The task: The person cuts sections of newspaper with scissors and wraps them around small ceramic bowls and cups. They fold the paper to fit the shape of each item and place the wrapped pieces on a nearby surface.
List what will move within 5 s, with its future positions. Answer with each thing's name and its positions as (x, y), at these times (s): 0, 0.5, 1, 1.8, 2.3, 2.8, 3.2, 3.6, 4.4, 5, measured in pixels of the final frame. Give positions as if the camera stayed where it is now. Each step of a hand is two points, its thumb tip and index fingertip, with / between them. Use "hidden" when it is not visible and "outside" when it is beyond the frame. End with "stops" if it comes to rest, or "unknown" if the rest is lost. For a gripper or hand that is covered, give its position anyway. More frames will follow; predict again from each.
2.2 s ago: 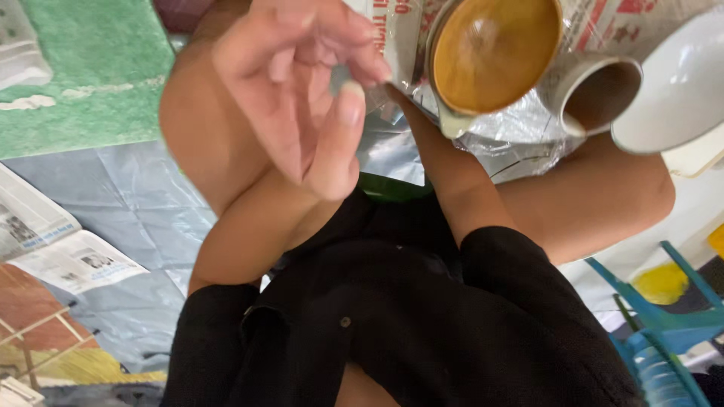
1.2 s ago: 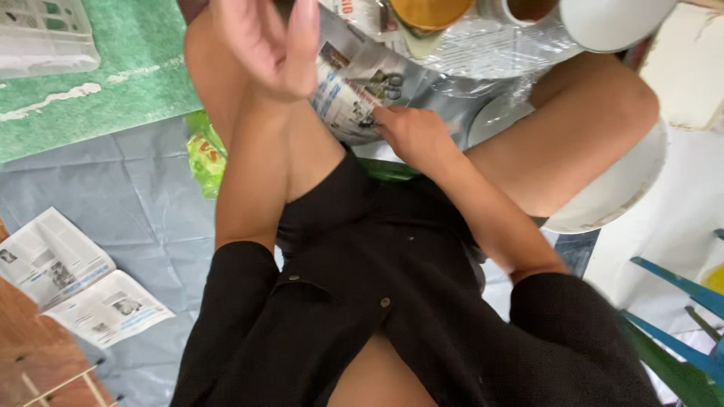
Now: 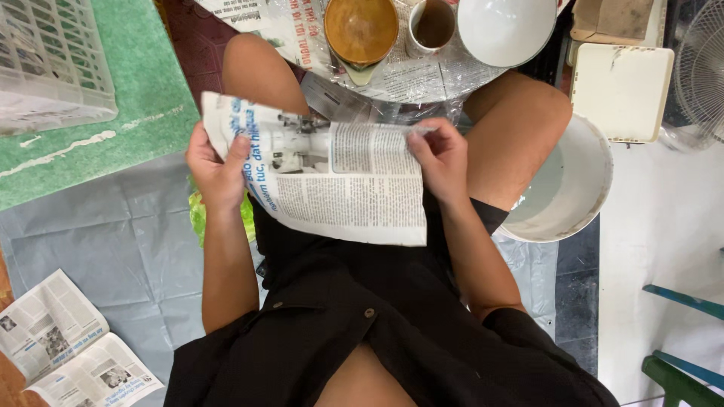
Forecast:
newspaper piece with blue headline: (322, 170) (292, 157) (294, 193) (309, 137) (310, 135) (296, 137) (295, 141) (291, 148) (283, 153) (278, 153)
small blue-grey ceramic bowl: hidden hidden hidden hidden hidden hidden hidden hidden (313, 119) (280, 143)
left hand: (247, 137)/(231, 120) (233, 142)/(219, 142) (216, 148)/(211, 145) (316, 166)/(310, 123) (316, 165)/(316, 129) (312, 162)/(311, 129) (310, 164)/(308, 131) (307, 164)/(305, 134) (269, 156)/(272, 140) (228, 159)/(229, 152)
right hand: (413, 136)/(418, 129) (341, 164)/(328, 157) (348, 172)/(347, 146) (334, 63)/(339, 32) (410, 16)/(414, 8) (416, 16)/(421, 9) (414, 15)/(422, 8) (419, 27)/(429, 20) (302, 112)/(307, 104) (275, 132)/(286, 128)

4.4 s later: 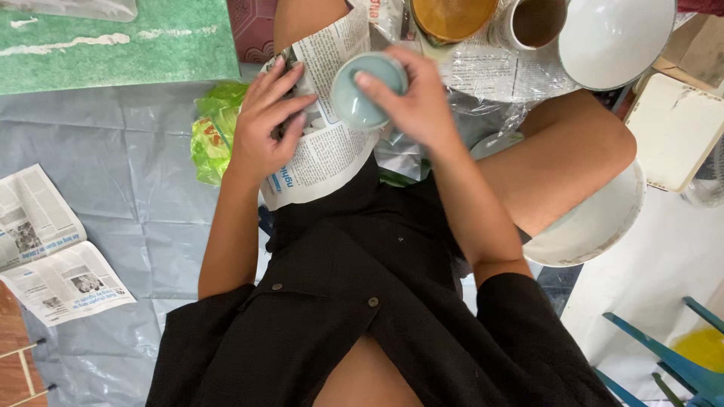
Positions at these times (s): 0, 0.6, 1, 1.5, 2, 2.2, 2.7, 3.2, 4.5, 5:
newspaper piece with blue headline: (320, 119) (310, 113) (290, 111) (326, 111) (324, 115) (322, 116) (333, 97) (342, 94) (329, 96) (361, 170)
small blue-grey ceramic bowl: (368, 90) (321, 108) (318, 104) (320, 103) (326, 96) (323, 96) (324, 95) (321, 95) (319, 97) (356, 161)
left hand: (303, 118)/(312, 100) (249, 103)/(250, 93) (227, 112)/(222, 101) (326, 166)/(313, 124) (279, 163)/(277, 149) (301, 178)/(288, 173) (315, 155)/(331, 121) (328, 147)/(327, 129) (299, 109)/(291, 105) (325, 149)/(329, 138)
right hand: (359, 79)/(364, 70) (320, 94)/(333, 92) (315, 92)/(338, 61) (318, 109)/(332, 72) (320, 100)/(337, 61) (316, 101)/(335, 60) (332, 109)/(338, 67) (379, 134)/(376, 126) (334, 176)/(317, 145) (366, 195)/(362, 147)

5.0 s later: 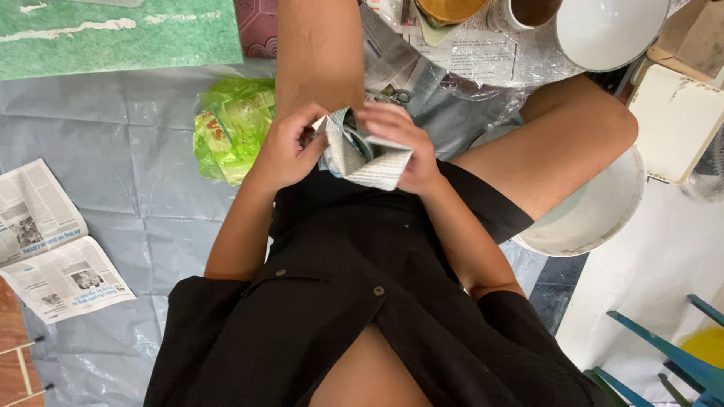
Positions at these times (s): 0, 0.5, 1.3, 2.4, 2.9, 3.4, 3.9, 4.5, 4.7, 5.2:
newspaper piece with blue headline: (362, 153) (357, 183) (362, 173) outside hidden hidden hidden hidden hidden hidden
left hand: (327, 134)/(331, 123) (346, 182)/(347, 172) (359, 150)/(354, 145) outside outside outside (277, 95)/(277, 76) (268, 190)/(269, 184) (272, 180)/(273, 174) (287, 163)/(283, 152)
right hand: (367, 176)/(363, 126) (363, 190)/(357, 139) (355, 201)/(369, 140) outside unknown

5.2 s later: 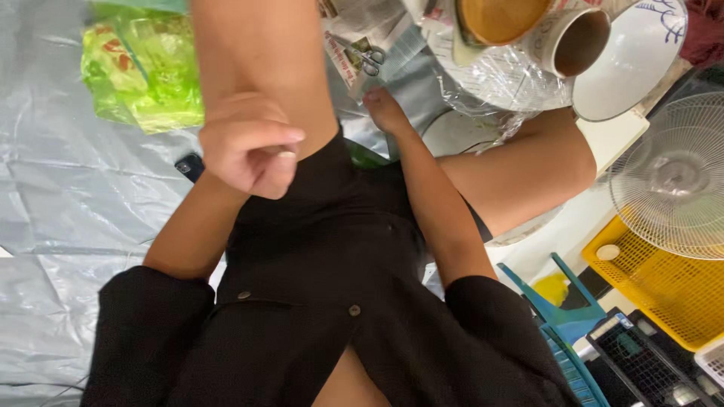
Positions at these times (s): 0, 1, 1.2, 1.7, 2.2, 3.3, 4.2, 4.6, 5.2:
silver metal scissors: (361, 54) hidden hidden hidden (436, 129) (370, 161) (403, 105) (359, 111) (409, 135)
newspaper sheet with red headline and colour photos: (362, 40) hidden hidden (351, 25) (497, 128) (342, 90) (313, 63) (331, 94) (308, 55)
left hand: (292, 139)/(292, 124) (350, 101)/(353, 81) (349, 100)/(353, 78) (379, 67)/(391, 35) (342, 9)/outside (168, 54)/(165, 60) (145, 41)/(149, 36) (179, 71)/(106, 10) (330, 120)/(331, 51)
right hand: (363, 91)/(367, 86) (359, 67)/(372, 58) (363, 64)/(373, 57) (363, 65)/(369, 68) (425, 135)/(433, 118) (348, 182)/(345, 164) (370, 100)/(385, 91) (346, 111)/(365, 100) (377, 147)/(384, 125)

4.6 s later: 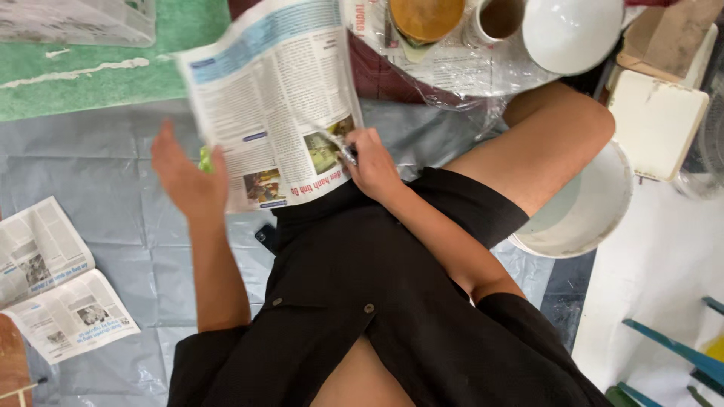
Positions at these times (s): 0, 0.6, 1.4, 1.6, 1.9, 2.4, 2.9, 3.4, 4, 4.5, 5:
silver metal scissors: (336, 142) (376, 144) (348, 189) (347, 192) (341, 190) (344, 183) (344, 181) (344, 168) (341, 163) (341, 161) (343, 157)
newspaper sheet with red headline and colour photos: (277, 113) (263, 85) (259, 98) (267, 96) (276, 103) (273, 110) (273, 113) (270, 117) stops
left hand: (223, 151)/(182, 124) (328, 161)/(310, 109) (282, 141)/(285, 129) (287, 138)/(289, 126) (295, 145)/(298, 136) (306, 153)/(306, 147) (310, 149)/(309, 143) (314, 150)/(312, 144) (320, 161)/(320, 154) stops
right hand: (341, 153)/(350, 140) (366, 171)/(368, 153) (361, 207)/(357, 203) (349, 213)/(359, 204) (337, 206)/(357, 193) (341, 196)/(361, 190) (343, 195)/(364, 189) (346, 178)/(357, 181) (338, 176)/(360, 175) (342, 177)/(364, 175) (343, 172)/(359, 169)

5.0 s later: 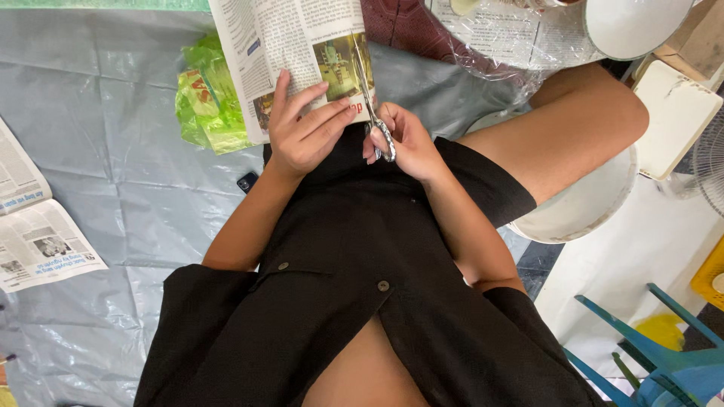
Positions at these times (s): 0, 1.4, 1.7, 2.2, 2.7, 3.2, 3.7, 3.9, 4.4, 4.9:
silver metal scissors: (372, 113) (356, 89) (360, 84) (357, 78) (360, 58) (359, 32) (361, 17) (360, 9) outside (390, 39)
newspaper sheet with red headline and colour photos: (294, 59) (291, 50) (295, 57) (302, 58) (302, 59) (305, 52) (309, 52) (309, 51) (312, 57) (285, 54)
left hand: (351, 118)/(354, 110) (344, 128)/(348, 120) (350, 139)/(354, 132) (351, 138)/(353, 132) (355, 143)/(359, 136) (357, 147)/(363, 141) (355, 145)/(362, 140) (356, 148)/(364, 141) (358, 156)/(365, 151) (327, 133)/(327, 130)
right hand: (371, 130)/(387, 129) (355, 108)/(377, 110) (354, 98)/(379, 102) (352, 94)/(378, 96) (354, 73)/(383, 78) (350, 44)/(379, 53) (347, 27)/(378, 37) (347, 17)/(382, 29) outside/(378, 12) (354, 69)/(389, 8)

